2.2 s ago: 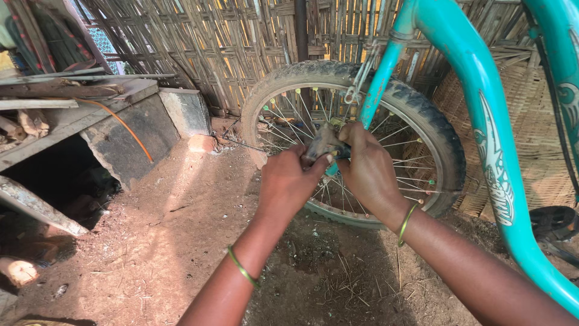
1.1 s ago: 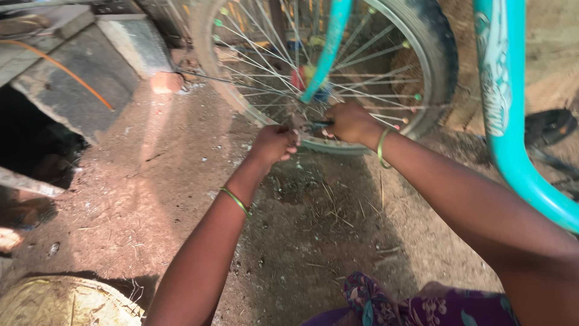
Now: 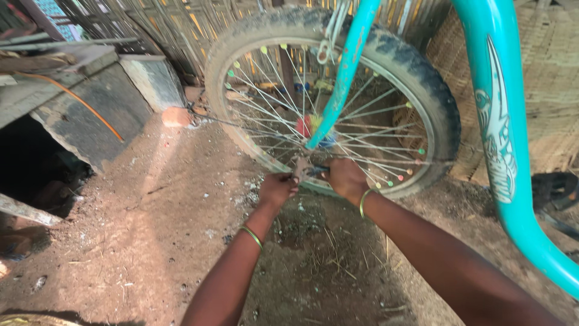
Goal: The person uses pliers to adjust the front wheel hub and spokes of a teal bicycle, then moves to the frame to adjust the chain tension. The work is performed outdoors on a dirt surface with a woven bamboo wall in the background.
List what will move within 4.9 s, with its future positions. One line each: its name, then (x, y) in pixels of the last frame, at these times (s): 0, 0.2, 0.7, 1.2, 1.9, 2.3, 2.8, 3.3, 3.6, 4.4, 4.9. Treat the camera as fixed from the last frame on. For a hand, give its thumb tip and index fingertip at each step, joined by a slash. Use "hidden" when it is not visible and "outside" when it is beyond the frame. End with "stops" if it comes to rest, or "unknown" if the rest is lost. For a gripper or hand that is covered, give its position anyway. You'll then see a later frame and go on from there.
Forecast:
left hand: (296, 180)/(295, 177) (297, 183)/(295, 178) (295, 185)/(297, 185) (302, 164)/(304, 154) (302, 159)/(304, 160) (304, 181)/(302, 185) (295, 176)/(294, 171) (295, 176)/(293, 167) (295, 174)/(295, 168) (309, 170)/(305, 171) (300, 163)/(291, 161)
right hand: (323, 174)/(323, 170) (324, 175)/(323, 170) (320, 175)/(318, 170) (296, 184)/(306, 189) (315, 189)/(324, 185) (335, 190)/(333, 183) (329, 187)/(329, 177) (326, 189)/(325, 182) (326, 184)/(325, 178) (327, 185)/(335, 184) (309, 189)/(315, 189)

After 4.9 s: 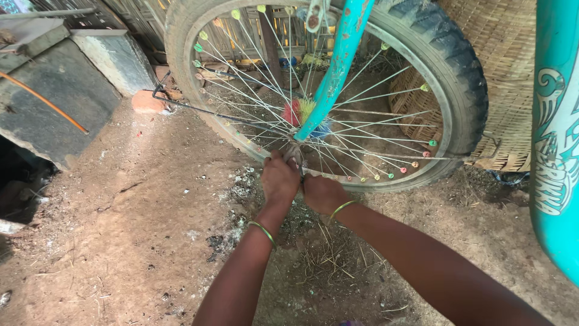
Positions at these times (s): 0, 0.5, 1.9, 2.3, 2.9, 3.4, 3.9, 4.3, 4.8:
rusty metal pliers with dark handle: (297, 163) (294, 151) (301, 160) (303, 160) (298, 156) (295, 158) (299, 171) (303, 163) (300, 156)
left hand: (292, 158)/(281, 156) (291, 165)/(283, 153) (296, 158)/(289, 156) (297, 156)/(291, 155) (298, 158)/(285, 159) (286, 160)/(282, 165) (295, 163)/(297, 173) (298, 160)/(299, 162) (296, 159)/(292, 159)
right hand: (304, 187)/(310, 186) (271, 191)/(263, 188) (323, 189)/(323, 185) (314, 182)/(322, 176) (303, 190)/(310, 192) (284, 201)/(295, 199) (322, 193)/(328, 193) (333, 183)/(333, 183) (330, 179)/(329, 174)

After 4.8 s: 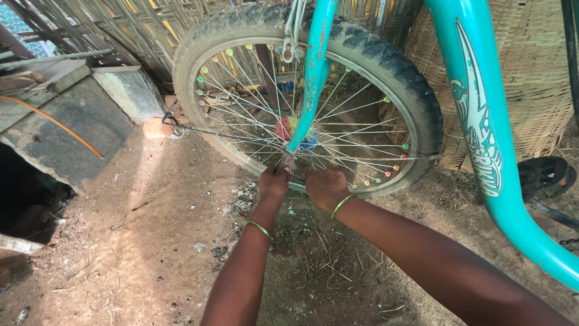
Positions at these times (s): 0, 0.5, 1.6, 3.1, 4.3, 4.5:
rusty metal pliers with dark handle: (289, 167) (294, 170) (291, 178) (294, 181) (289, 167) (289, 174)
left hand: (286, 170)/(283, 170) (290, 168)/(281, 168) (282, 173)/(285, 175) (287, 171)/(281, 169) (288, 165)/(283, 178) (275, 158)/(272, 154)
right hand: (316, 185)/(315, 181) (302, 193)/(310, 196) (314, 194)/(314, 192) (307, 208)/(305, 196) (259, 183)/(262, 180) (271, 169)/(263, 170)

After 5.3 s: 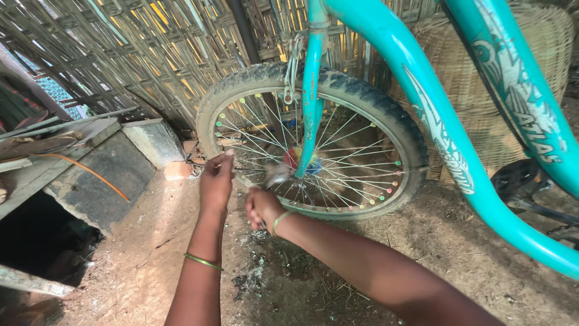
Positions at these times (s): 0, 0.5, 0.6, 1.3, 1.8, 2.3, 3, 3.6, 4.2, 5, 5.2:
rusty metal pliers with dark handle: (273, 178) (279, 164) (282, 149) (284, 120) (279, 120) (283, 120) (282, 115) (295, 105) (287, 113) (304, 110) (300, 162)
left hand: (231, 152)/(228, 155) (276, 135)/(251, 122) (275, 133)/(262, 122) (274, 124)/(258, 108) (274, 124)/(256, 110) (280, 124)/(262, 110) (287, 119)/(269, 100) (279, 115)/(266, 101) (282, 119)/(266, 102) (303, 123)/(285, 106) (300, 160)/(290, 152)
right hand: (252, 187)/(250, 204) (282, 175)/(290, 171) (282, 168)/(290, 162) (281, 123)/(288, 147) (276, 155)/(290, 127) (280, 149)/(298, 122) (280, 127)/(289, 131) (290, 106)/(270, 114) (290, 130)/(301, 124) (303, 120)/(306, 120) (301, 175)/(311, 150)

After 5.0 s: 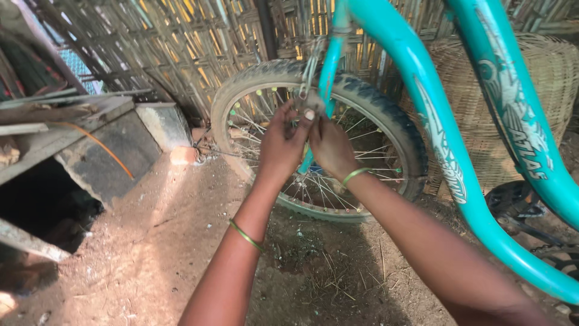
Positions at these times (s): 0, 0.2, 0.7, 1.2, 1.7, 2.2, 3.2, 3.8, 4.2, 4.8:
rusty metal pliers with dark handle: (312, 108) (305, 157) (297, 198) (299, 194) (301, 192) (300, 192) (293, 190) (293, 206) (300, 190) (301, 191)
left hand: (310, 118)/(294, 102) (304, 155)/(295, 147) (294, 209)/(293, 209) (296, 203)/(293, 199) (297, 202)/(295, 195) (296, 198)/(294, 193) (289, 195)/(287, 188) (290, 202)/(277, 192) (298, 201)/(290, 190) (301, 196)/(294, 189)
right hand: (310, 117)/(314, 118) (304, 169)/(316, 147) (303, 215)/(311, 206) (310, 203)/(315, 198) (306, 203)/(315, 195) (317, 208)/(319, 205) (279, 214)/(286, 208) (300, 215)/(306, 219) (316, 209)/(320, 209) (315, 206)/(322, 204)

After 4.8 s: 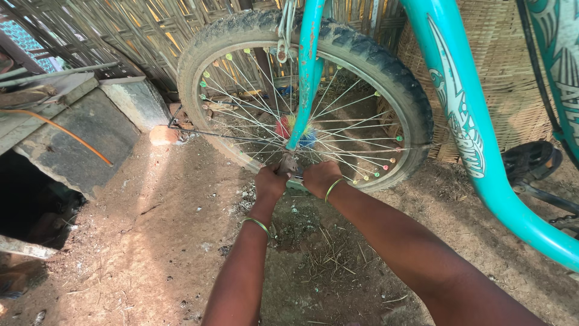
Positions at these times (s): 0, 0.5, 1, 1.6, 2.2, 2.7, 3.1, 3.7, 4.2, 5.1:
rusty metal pliers with dark handle: (289, 168) (290, 166) (288, 169) (278, 173) (288, 178) (290, 175) (288, 170) (289, 168) (287, 170) (267, 203)
left hand: (289, 174)/(282, 166) (287, 172)/(283, 173) (286, 170)/(279, 173) (273, 174)/(270, 177) (279, 171)/(275, 166) (283, 172)/(279, 167) (284, 175)/(278, 168) (285, 171)/(281, 167) (282, 173)/(279, 167) (269, 192)/(259, 183)
right hand: (305, 185)/(314, 181) (311, 182)/(313, 181) (292, 191)/(299, 193) (272, 200)/(279, 206) (298, 197)/(308, 195) (300, 191)/(312, 187) (311, 188)/(313, 185) (305, 184)/(313, 181) (295, 188)/(300, 189) (269, 213)/(277, 217)

